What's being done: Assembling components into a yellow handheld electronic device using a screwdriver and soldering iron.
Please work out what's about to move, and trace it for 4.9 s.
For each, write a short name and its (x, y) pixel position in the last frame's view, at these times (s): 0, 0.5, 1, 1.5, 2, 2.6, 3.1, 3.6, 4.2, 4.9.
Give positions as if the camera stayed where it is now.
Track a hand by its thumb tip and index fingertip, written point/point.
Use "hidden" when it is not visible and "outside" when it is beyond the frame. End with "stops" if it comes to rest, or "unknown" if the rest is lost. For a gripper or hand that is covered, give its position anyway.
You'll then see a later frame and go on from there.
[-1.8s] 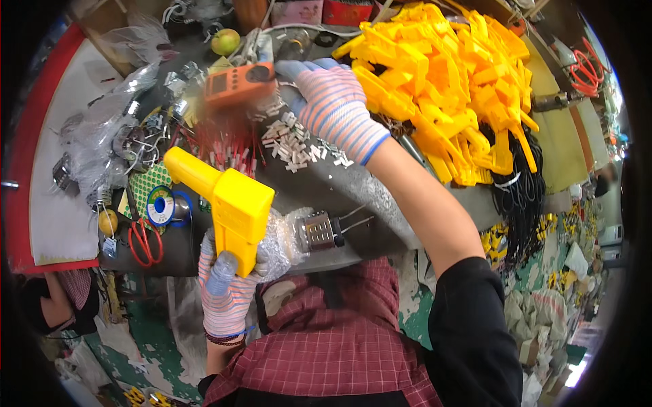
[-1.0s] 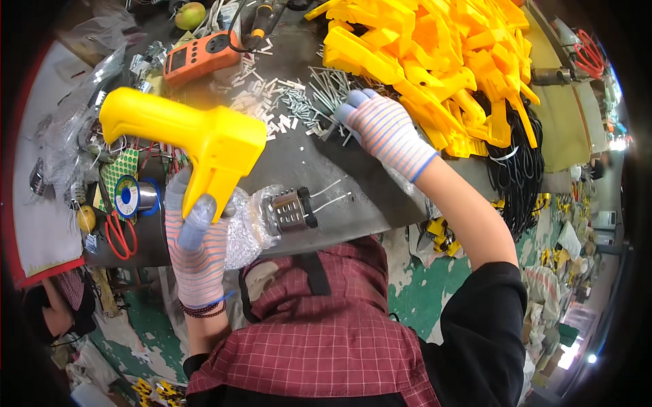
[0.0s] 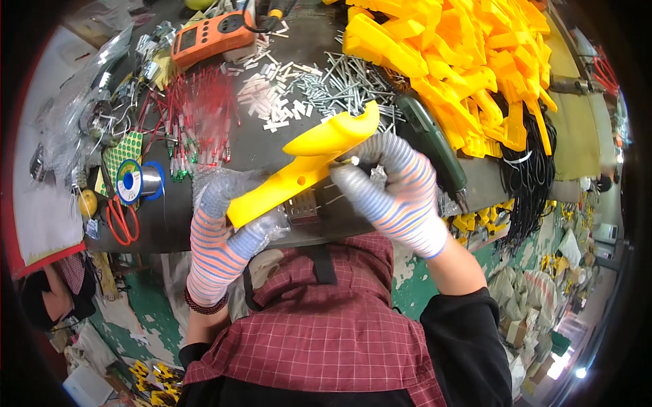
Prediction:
yellow pistol-grip housing half: (311, 163) (262, 150) (306, 145) (304, 137) (411, 161) (345, 182) (338, 189) (344, 186) (343, 188) (340, 190)
bubble-wrapped lamp head with metal socket: (285, 212) (285, 212) (285, 212) (285, 212) (285, 212) (233, 207) (232, 214) (230, 211) stops
dark green electric screwdriver: (432, 140) (432, 140) (432, 140) (432, 140) (432, 140) (432, 140) (432, 140) (448, 100) (544, 53) (551, 100)
long silver screw: hidden (376, 141) (319, 159) hidden hidden hidden hidden hidden hidden hidden
left hand: (270, 216)/(252, 182) (242, 215)/(217, 173) (279, 198)/(255, 168) (287, 186)/(260, 149) (315, 215)/(283, 138) (326, 231)/(310, 180) (319, 226)/(308, 182) (323, 224)/(312, 180) (324, 227)/(312, 183) (321, 229)/(310, 186)
right hand: (335, 177)/(340, 156) (397, 140)/(395, 133) (345, 167)/(350, 151) (314, 149)/(329, 125) (420, 211)/(426, 163) (355, 205)/(356, 172) (418, 194)/(415, 175) (438, 132)/(435, 82) (539, 19)/(512, 21) (536, 69)/(502, 61)

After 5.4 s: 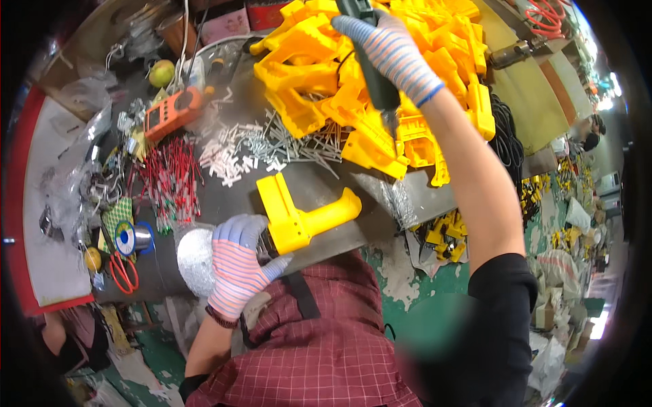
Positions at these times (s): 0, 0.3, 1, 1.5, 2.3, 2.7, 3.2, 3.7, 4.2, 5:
dark green electric screwdriver: (373, 61) (412, 109) (395, 200) (394, 199) (402, 199) (399, 201) (400, 202) (398, 207) (397, 205) (409, 183)
right hand: (336, 24)/(352, 31) (434, 58)/(398, 50) (427, 173)/(409, 156) (428, 172)/(412, 158) (440, 170)/(418, 150) (435, 175)/(419, 158) (439, 177)/(421, 158) (435, 187)/(421, 166) (431, 182)/(419, 162) (453, 160)/(432, 134)

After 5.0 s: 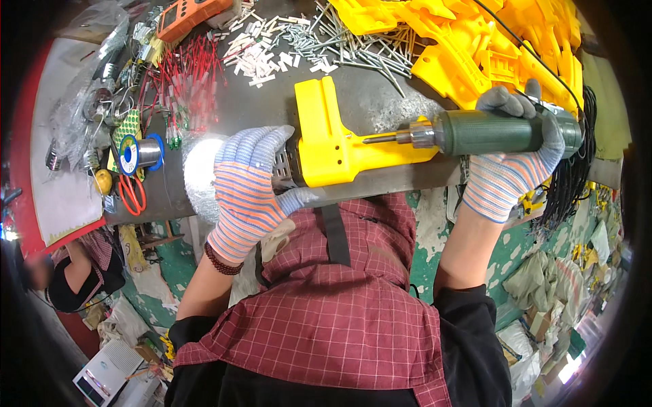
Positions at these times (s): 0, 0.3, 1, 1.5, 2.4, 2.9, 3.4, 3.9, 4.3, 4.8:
yellow pistol-grip housing half: (334, 148) (333, 146) (342, 151) (346, 147) (337, 146) (334, 136) (329, 131) (369, 153) (346, 151) (349, 157)
bubble-wrapped lamp head with metal socket: (207, 175) (207, 176) (209, 178) (210, 175) (205, 180) (200, 176) (211, 227) (273, 176) (223, 174) (254, 180)
dark green electric screwdriver: (494, 132) (483, 120) (473, 119) (473, 119) (542, 127) (428, 58) (404, 23) (427, 70) stops
pile of yellow plastic housings: (489, 46) (489, 46) (489, 46) (489, 46) (489, 46) (489, 46) (489, 46) (489, 46) (489, 46) outside
left hand: (316, 192)/(285, 133) (317, 195)/(288, 136) (317, 197)/(291, 135) (319, 192)/(292, 132) (316, 202)/(273, 127) (288, 187)/(279, 133) (216, 214)/(281, 164) (282, 161)/(274, 119) (306, 191)/(288, 131) (423, 27)/outside
right hand: (555, 128)/(536, 84) (537, 107)/(514, 68) (525, 103)/(510, 82) (529, 108)/(509, 80) (591, 115)/(553, 67) (430, 103)/(443, 49) (435, 63)/(436, 26) (420, 124)/(420, 112) (504, 156)/(519, 125) (526, 71)/(537, 44)

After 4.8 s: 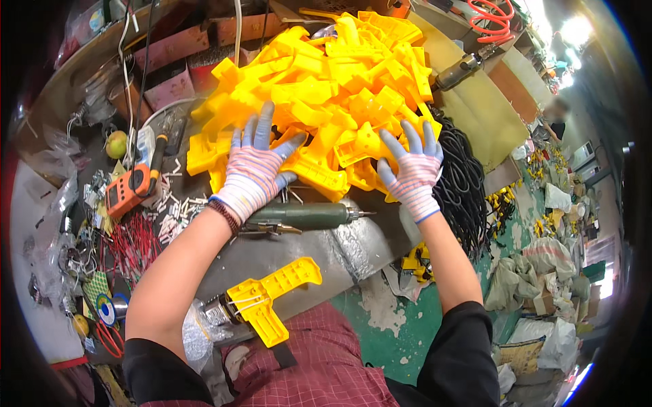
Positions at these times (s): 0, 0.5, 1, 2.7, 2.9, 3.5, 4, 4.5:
yellow pistol-grip housing half: (263, 297) (263, 297) (263, 297) (258, 302) (226, 311) (233, 309) stops
pile of yellow plastic housings: (326, 102) (331, 103) (310, 143) (289, 159) stops
green LED with red and black wires: hidden hidden hidden hidden (131, 294) (230, 278) (259, 298) (248, 304)
left hand: (290, 177)/(300, 133) (284, 113)/(269, 73) (220, 158)/(226, 135) (134, 260)/(136, 252) (135, 281)/(129, 273) (150, 251)/(145, 245) (123, 249)/(121, 242) (173, 284)/(167, 279)
right hand: (383, 164)/(386, 135) (381, 112)/(385, 83) (376, 153)/(377, 132) (269, 280)/(256, 273) (232, 292)/(215, 279) (235, 291)/(232, 277) (270, 300)/(267, 294) (264, 298)/(263, 290)

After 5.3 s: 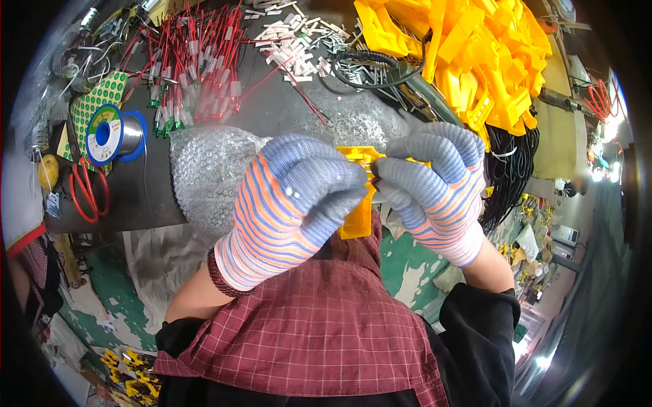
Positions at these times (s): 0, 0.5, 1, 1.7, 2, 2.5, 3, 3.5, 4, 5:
green LED with red and black wires: (373, 180) (381, 185) (381, 177) (378, 164) (373, 159) (366, 156) (386, 160) (377, 155) (362, 150) (391, 164)
left hand: (346, 187)/(346, 175) (374, 208)/(366, 187) (357, 199)/(358, 186) (334, 205)/(344, 174) (331, 203)/(351, 150) (334, 205)/(344, 139) (340, 203)/(347, 136) (336, 199)/(348, 148) (333, 201)/(344, 151) (355, 175)/(360, 146)
right hand: (392, 183)/(394, 163) (395, 210)/(393, 191) (394, 202)/(390, 189) (395, 203)/(391, 184) (393, 184)/(389, 166) (385, 181)/(382, 164) (376, 173)/(391, 141) (365, 174)/(376, 154) (368, 163)/(376, 151) (407, 174)/(418, 168)

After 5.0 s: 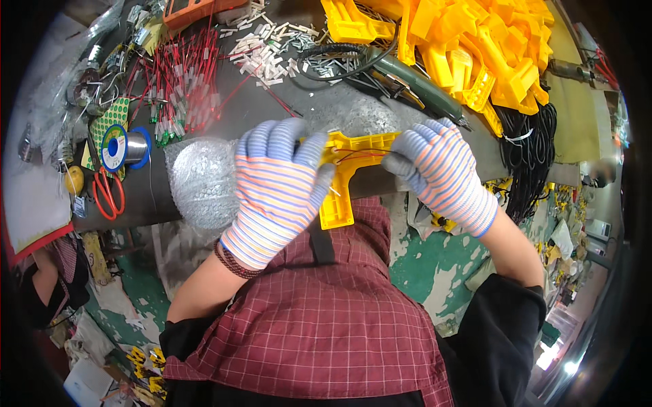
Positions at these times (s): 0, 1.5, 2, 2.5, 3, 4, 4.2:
yellow pistol-grip housing half: (344, 163) (344, 159) (326, 177) stops
green LED with red and black wires: (362, 153) (358, 145) (361, 149) (343, 154) (340, 137) (345, 131) hidden
left hand: (327, 168)/(326, 138) (328, 158)/(333, 142) (318, 180)/(316, 169) (309, 161)/(306, 141) (305, 145)/(298, 141) (312, 146)/(306, 138) (317, 147)/(309, 140)
right hand: (385, 163)/(399, 155) (351, 161)/(359, 142) (369, 186)/(373, 161) (343, 172)/(340, 161) (331, 163)/(329, 156) (318, 165)/(321, 156) (323, 170)/(327, 158)

